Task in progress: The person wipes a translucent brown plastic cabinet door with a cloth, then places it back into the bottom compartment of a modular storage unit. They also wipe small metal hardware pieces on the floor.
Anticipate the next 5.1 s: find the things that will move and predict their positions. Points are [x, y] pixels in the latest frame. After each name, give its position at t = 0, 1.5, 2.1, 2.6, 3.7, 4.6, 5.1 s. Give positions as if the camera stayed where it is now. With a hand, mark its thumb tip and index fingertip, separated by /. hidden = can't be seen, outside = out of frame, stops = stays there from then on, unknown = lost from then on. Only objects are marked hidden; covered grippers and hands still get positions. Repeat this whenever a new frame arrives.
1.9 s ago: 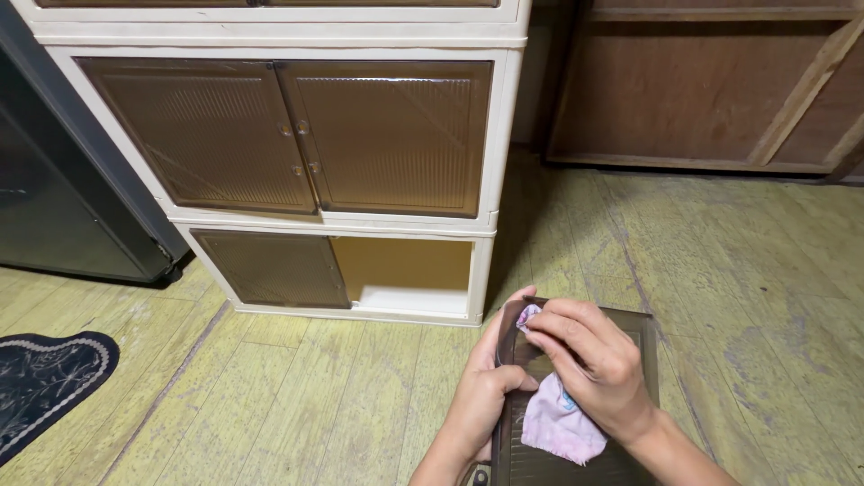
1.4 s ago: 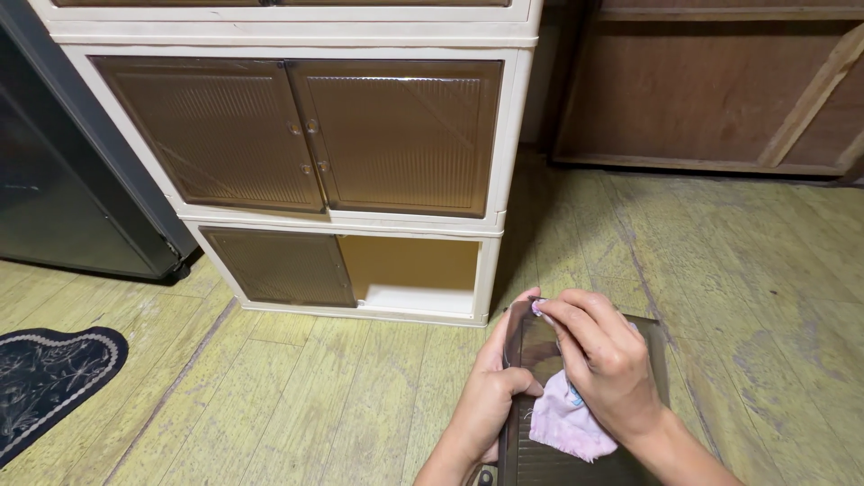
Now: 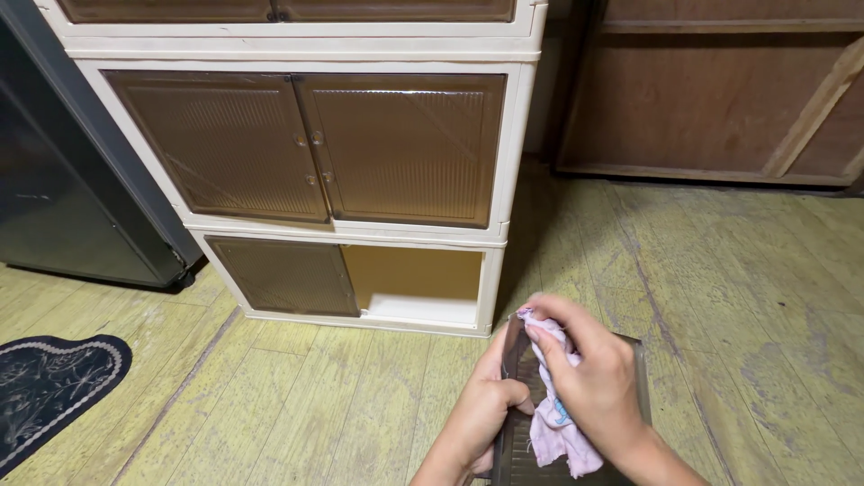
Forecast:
translucent brown plastic cabinet door: [574, 435] [566, 419] [548, 408] [587, 439] [559, 379] [629, 331] [610, 319]
pink cloth with blue butterfly print: [558, 405] [592, 409] [619, 403] [640, 414] [715, 440] [732, 458] [699, 448]
left hand: [526, 406]/[535, 313] [492, 394]/[502, 298] [449, 331]/[462, 284] [470, 339]/[506, 326] [565, 437]/[625, 418] [479, 362]/[488, 340] [492, 303]/[496, 283]
right hand: [537, 335]/[541, 305] [576, 322]/[574, 313] [611, 306]/[610, 290] [595, 333]/[580, 308] [665, 329]/[621, 353] [708, 358]/[678, 351] [688, 353]/[663, 354]

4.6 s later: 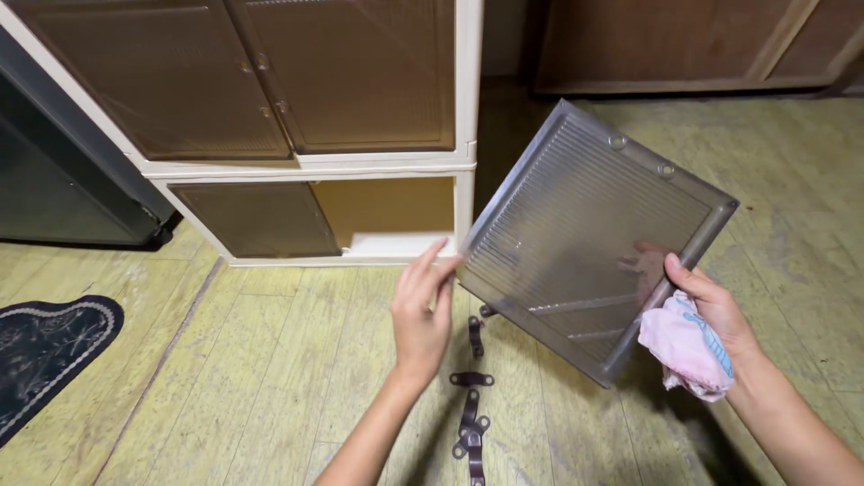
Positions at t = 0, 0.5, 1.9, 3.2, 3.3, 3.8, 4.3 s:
translucent brown plastic cabinet door: [597, 243] [575, 229] [435, 296] [468, 208] [462, 210] [462, 236] [449, 242]
pink cloth with blue butterfly print: [687, 346] [658, 341] [579, 348] [579, 318] [575, 323] [568, 346] [571, 343]
left hand: [449, 281]/[457, 259] [458, 223]/[460, 203] [360, 268]/[360, 263] [390, 266]/[374, 234] [398, 259]/[389, 230] [399, 257]/[397, 228] [391, 255]/[390, 234]
right hand: [670, 260]/[642, 257] [652, 257]/[629, 261] [525, 287]/[515, 275] [566, 245]/[566, 264] [563, 251]/[557, 266] [548, 289]/[541, 291] [545, 283]/[547, 274]

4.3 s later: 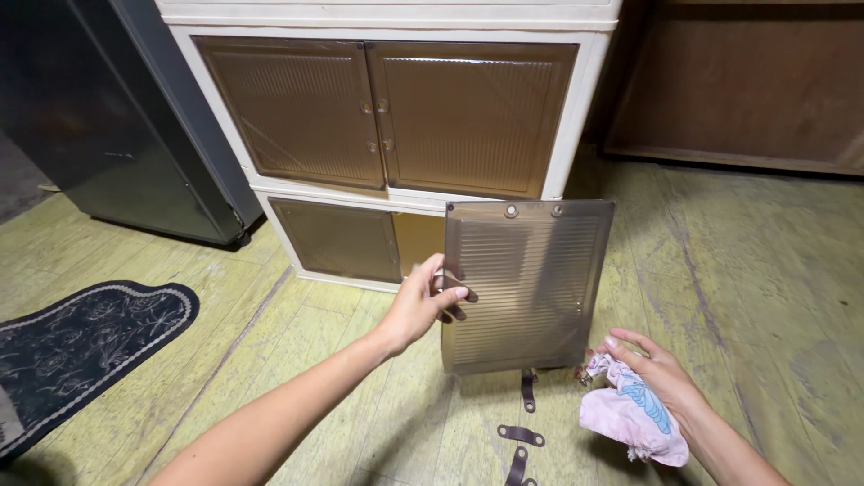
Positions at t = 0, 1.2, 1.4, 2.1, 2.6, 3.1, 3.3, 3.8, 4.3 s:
translucent brown plastic cabinet door: [522, 286] [494, 331] [499, 331] [459, 339] [455, 312] [450, 299] [452, 295] [461, 273] [465, 273]
pink cloth with blue butterfly print: [632, 412] [589, 353] [608, 347] [563, 362] [533, 335] [522, 326] [521, 322] [523, 379] [504, 363]
left hand: [464, 291]/[465, 269] [475, 306]/[472, 293] [476, 307]/[473, 291] [472, 260]/[469, 262] [477, 239]/[466, 240] [473, 233]/[458, 232] [471, 233]/[458, 230] stops
right hand: [609, 342]/[609, 333] [557, 291]/[575, 235] [596, 278]/[599, 245] [538, 302]/[535, 294] [529, 275]/[525, 273] [524, 271]/[523, 266] [522, 268]/[520, 263] [520, 332]/[512, 330] [503, 318]/[508, 305]

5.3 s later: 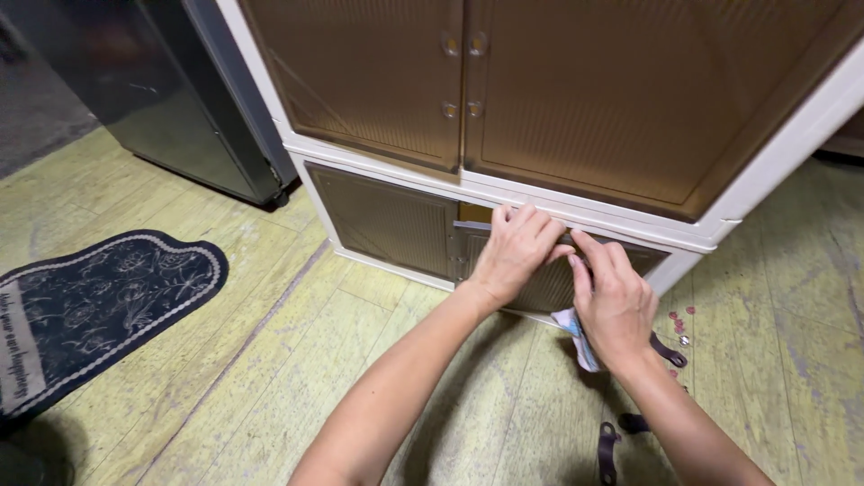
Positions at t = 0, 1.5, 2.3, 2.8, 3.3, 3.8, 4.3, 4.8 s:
translucent brown plastic cabinet door: [556, 270] [548, 265] [539, 259] stops
pink cloth with blue butterfly print: [578, 335] [599, 366] outside outside outside outside outside outside
small metal screw cap: [671, 306] [671, 306] [671, 306] [671, 306] [671, 306] [671, 292] [760, 383] [798, 413]
left hand: [573, 249]/[565, 226] [492, 261]/[479, 256] [628, 394]/[625, 389] outside [717, 315]/[733, 308] [728, 300]/[738, 296] outside outside
right hand: [572, 259]/[578, 235] [595, 295]/[601, 257] outside outside/[856, 424] outside outside outside outside

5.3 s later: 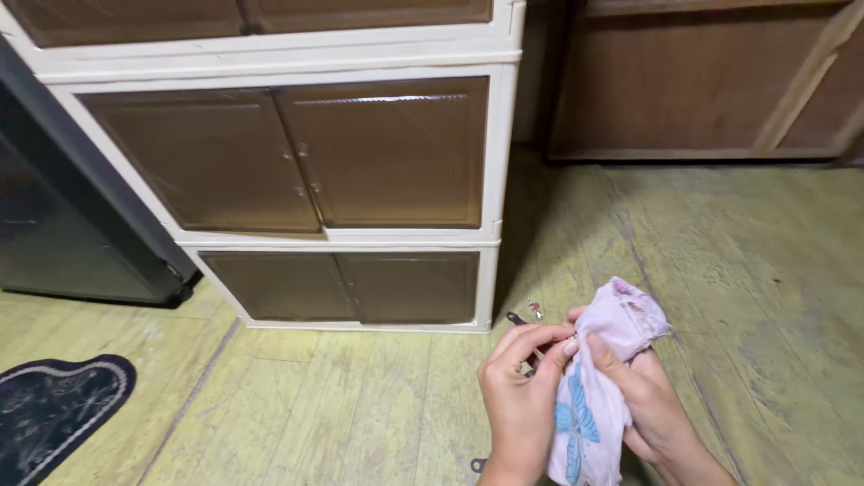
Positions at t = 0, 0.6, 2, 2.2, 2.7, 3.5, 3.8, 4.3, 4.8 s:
pink cloth with blue butterfly print: [598, 381] [602, 379] [582, 376] [587, 377] [580, 378] [586, 383] [611, 388] [582, 398] [583, 396]
small metal screw cap: [572, 337] [588, 333] [554, 321] [561, 328] [569, 336] [592, 400] [598, 383] [578, 358] [584, 362]
left hand: [570, 347]/[566, 333] [578, 342]/[569, 325] [541, 340]/[539, 326] [543, 341]/[546, 329] [552, 337]/[550, 324] [566, 384]/[573, 368] [572, 379]/[563, 349] [559, 365]/[558, 353] [566, 367]/[568, 357]
right hand: [596, 344]/[580, 323] [598, 327]/[579, 329] [588, 333]/[587, 294] [586, 331]/[582, 302] [580, 332]/[578, 298] [583, 351]/[584, 353] [589, 331]/[606, 328] [575, 340]/[584, 329] [584, 354]/[588, 334]

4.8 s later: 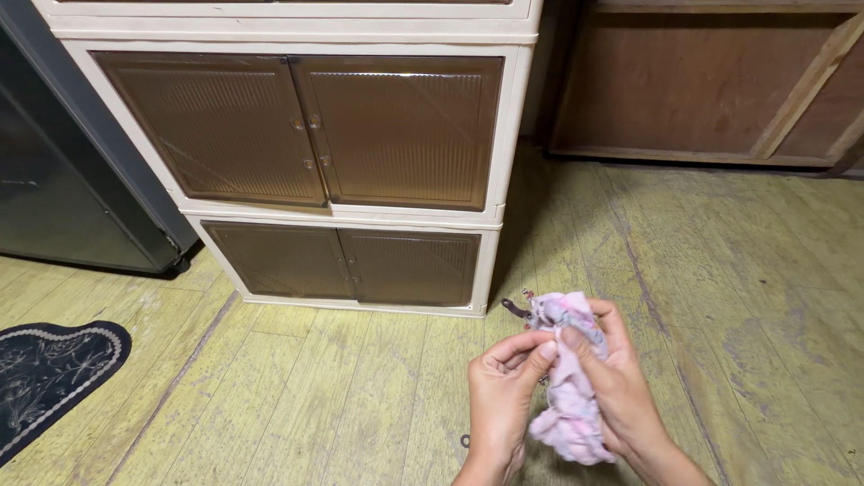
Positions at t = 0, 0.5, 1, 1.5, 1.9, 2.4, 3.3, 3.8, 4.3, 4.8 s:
pink cloth with blue butterfly print: [570, 378] [573, 380] [564, 384] [569, 372] [584, 375] [599, 373] [587, 388] [595, 390] [588, 389] [578, 372]
small metal screw cap: [555, 340] [546, 336] [542, 343] [544, 339] [573, 340] [575, 343] [572, 341] [576, 347] [567, 343] [563, 346]
left hand: [555, 349]/[557, 339] [545, 343]/[544, 332] [544, 342]/[541, 333] [548, 341]/[546, 333] [569, 354]/[557, 336] [576, 354]/[569, 332] [571, 355]/[562, 336] [572, 361]/[568, 342] [568, 356]/[562, 340] [556, 360]/[554, 345]
right hand: [573, 336]/[576, 315] [574, 341]/[561, 322] [565, 346]/[560, 333] [564, 341]/[561, 317] [582, 329]/[575, 325] [621, 330]/[605, 301] [587, 344]/[584, 335] [589, 350]/[593, 339] [579, 359]/[580, 342] [566, 366]/[579, 347]

